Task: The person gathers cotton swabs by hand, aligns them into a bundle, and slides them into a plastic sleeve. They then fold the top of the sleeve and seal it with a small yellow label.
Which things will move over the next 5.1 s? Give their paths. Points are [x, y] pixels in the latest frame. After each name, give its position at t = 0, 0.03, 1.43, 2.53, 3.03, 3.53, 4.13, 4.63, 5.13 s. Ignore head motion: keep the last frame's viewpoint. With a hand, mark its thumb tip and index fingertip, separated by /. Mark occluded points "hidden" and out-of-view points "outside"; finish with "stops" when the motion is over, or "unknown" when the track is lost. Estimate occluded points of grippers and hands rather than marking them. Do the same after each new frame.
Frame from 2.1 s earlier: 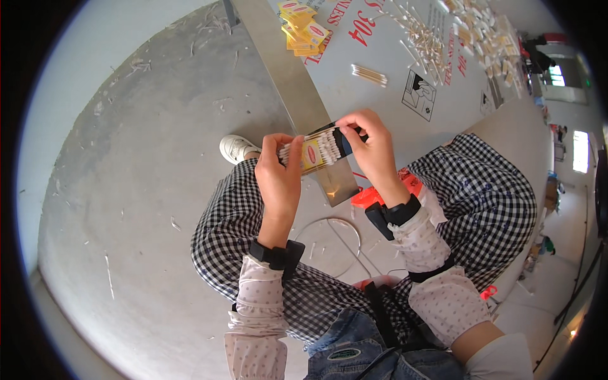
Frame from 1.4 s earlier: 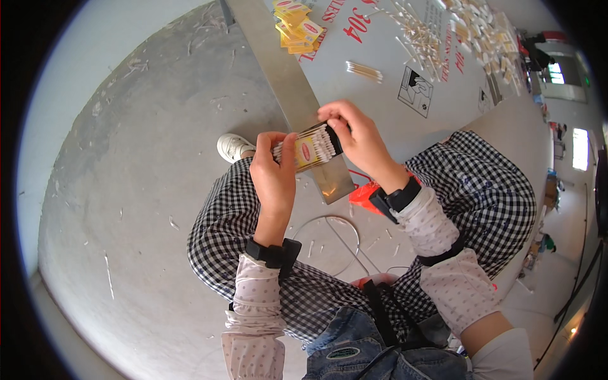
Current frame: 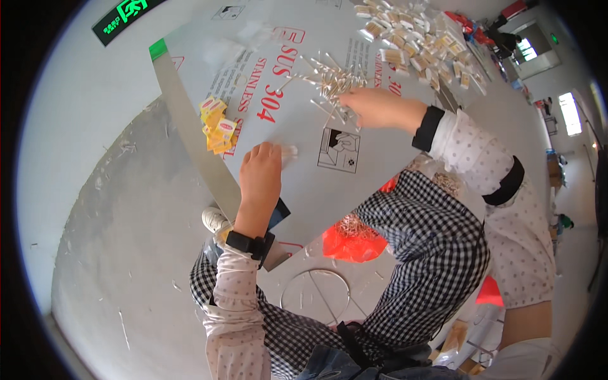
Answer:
bundle of cotton swabs: [285, 153] [291, 153] [293, 157] [299, 160] [302, 163] [299, 155] [306, 175] [300, 157] [319, 186]
left hand: [279, 164]/[282, 148] [279, 164]/[282, 150] [278, 177]/[280, 167] [289, 182]/[289, 175] [293, 184]/[294, 175] [295, 186]/[284, 144] [334, 212]/[298, 176] [324, 181]/[286, 147] [339, 211]/[308, 180]
right hand: [363, 120]/[350, 107] [365, 123]/[352, 109] [294, 136]/[290, 133] [327, 77]/[318, 71] [305, 143]/[305, 137] [331, 137]/[318, 123] [342, 128]/[341, 124] [357, 121]/[350, 103] [541, 266]/[555, 244]

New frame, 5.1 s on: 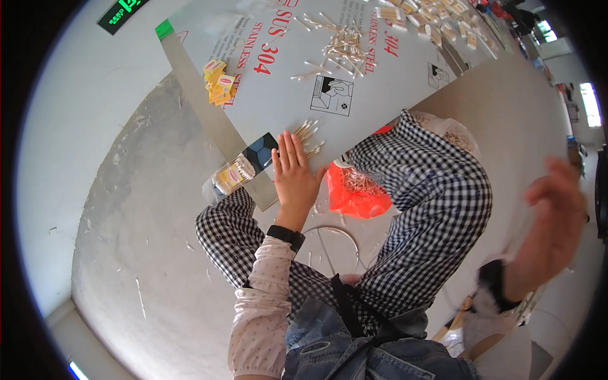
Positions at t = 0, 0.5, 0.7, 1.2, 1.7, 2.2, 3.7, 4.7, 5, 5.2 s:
bundle of cotton swabs: [303, 139] [291, 141] [283, 141] [286, 138] [287, 141] [287, 116] [286, 136] [282, 131] stops
left hand: [327, 164]/[292, 134] [270, 148]/[250, 123] [264, 148]/[264, 141] [275, 146]/[272, 141] [284, 169]/[282, 164] [305, 121]/[269, 98] [259, 146]/[254, 133] [246, 136]/[240, 122] [271, 142]/[246, 118] [293, 148]/[266, 115]
right hand: [540, 200]/[551, 170] [310, 163]/[312, 149] [298, 167]/[300, 156] [302, 164]/[298, 158] [317, 155]/[316, 147] [330, 144]/[330, 135] [319, 145]/[316, 139] [292, 111]/[297, 98] [291, 121]/[284, 110] [295, 122]/[288, 114]

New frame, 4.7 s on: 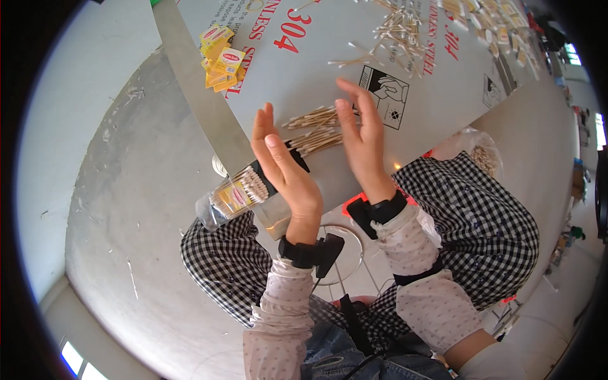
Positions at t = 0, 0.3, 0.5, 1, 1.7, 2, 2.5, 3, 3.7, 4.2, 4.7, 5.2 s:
bundle of cotton swabs: [316, 129] [315, 127] [321, 127] [329, 130] [313, 151] [330, 141] [333, 139] [321, 137] [321, 137] [317, 137] [287, 153] [307, 151]
left hand: [265, 136]/[257, 110] [301, 144]/[267, 106] [326, 152]/[297, 104] [350, 138]/[312, 94] [312, 167]/[284, 127] [352, 159]/[316, 118] [356, 163]/[324, 115] [325, 140]/[282, 104] [304, 141]/[265, 111] [331, 148]/[301, 94] [268, 147]/[250, 124] [288, 140]/[267, 112]
right hand: [333, 103]/[341, 86] [329, 116]/[322, 100] [333, 117]/[325, 106] [360, 76]/[359, 71] [329, 128]/[317, 124] [363, 119]/[358, 111] [374, 119]/[373, 110] [367, 111]/[365, 99] [364, 103]/[343, 93] [388, 110]/[367, 97] [304, 117]/[295, 103] [327, 124]/[318, 108]

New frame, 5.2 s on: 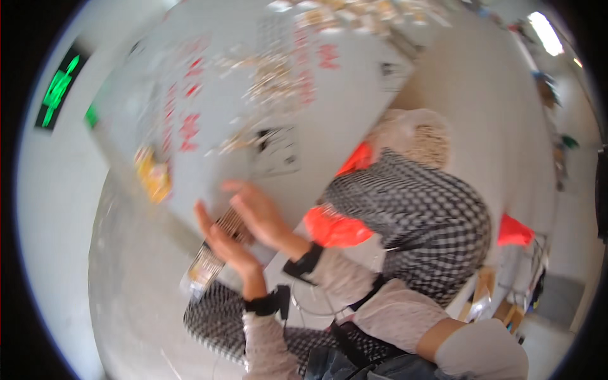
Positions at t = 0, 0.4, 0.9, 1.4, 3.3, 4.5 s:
bundle of cotton swabs: [231, 225] [235, 224] [244, 217] [231, 221] hidden hidden
left hand: [213, 223]/[195, 205] [253, 236]/[206, 219] [280, 216]/[232, 199] [213, 231]/[183, 214] unknown
right hand: [234, 199]/[226, 187] [269, 171]/[251, 164] [272, 171]/[253, 164] [251, 176]/[234, 170] [267, 207]/[261, 212] [262, 198]/[254, 203]

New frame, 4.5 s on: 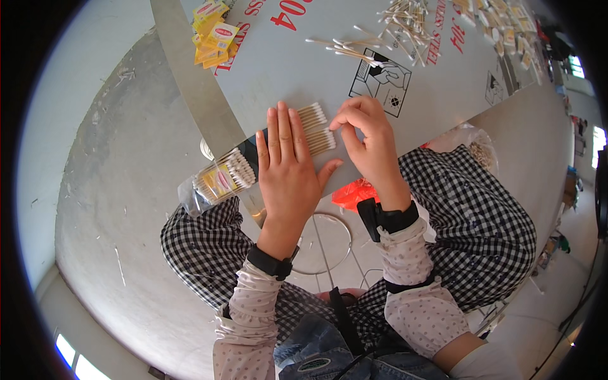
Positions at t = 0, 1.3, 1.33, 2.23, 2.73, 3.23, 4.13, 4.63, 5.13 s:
bundle of cotton swabs: hidden [311, 131] [310, 131] [311, 137] [315, 140] [315, 141] [313, 140] [307, 144] [307, 144]
single cotton swab: hidden [305, 108] [305, 108] [306, 83] [313, 81] stops
single cotton swab: hidden hidden hidden hidden hidden [320, 140] [402, 176] hidden hidden
right hand: [346, 123]/[338, 123] [340, 113]/[332, 109] [341, 113]/[332, 109] [330, 80]/[331, 76] [342, 132]/[347, 126] [342, 140]/[348, 134] [427, 179]/[431, 171] [364, 105]/[346, 94] [337, 114]/[335, 97]

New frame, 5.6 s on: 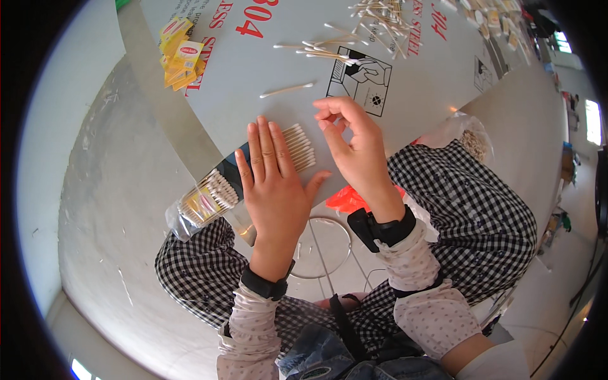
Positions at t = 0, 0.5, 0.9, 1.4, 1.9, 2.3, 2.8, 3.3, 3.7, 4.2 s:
bundle of cotton swabs: [293, 150] [295, 151] [294, 152] [297, 150] [295, 153] [289, 158] [289, 158] [278, 166] [275, 161] [259, 158]
single cotton swab: [287, 89] [287, 89] [287, 89] [287, 89] [287, 89] [290, 88] [275, 137] hidden hidden hidden
left hand: [326, 169]/[271, 124] [331, 175]/[275, 128] [315, 168]/[268, 126] [327, 169]/[276, 125] [325, 170]/[271, 123] [273, 101]/[281, 78] [247, 135]/[256, 117] [212, 173]/[218, 130] [243, 192]/[236, 146] [208, 184]/[208, 139]
right hand: [325, 121]/[319, 105] [314, 119]/[306, 102] [309, 115]/[302, 102] [313, 123]/[300, 111] [321, 117]/[310, 103] [425, 183]/[421, 173] [328, 106]/[327, 89] [279, 124]/[279, 101] [277, 124]/[268, 94] [253, 123]/[236, 101]

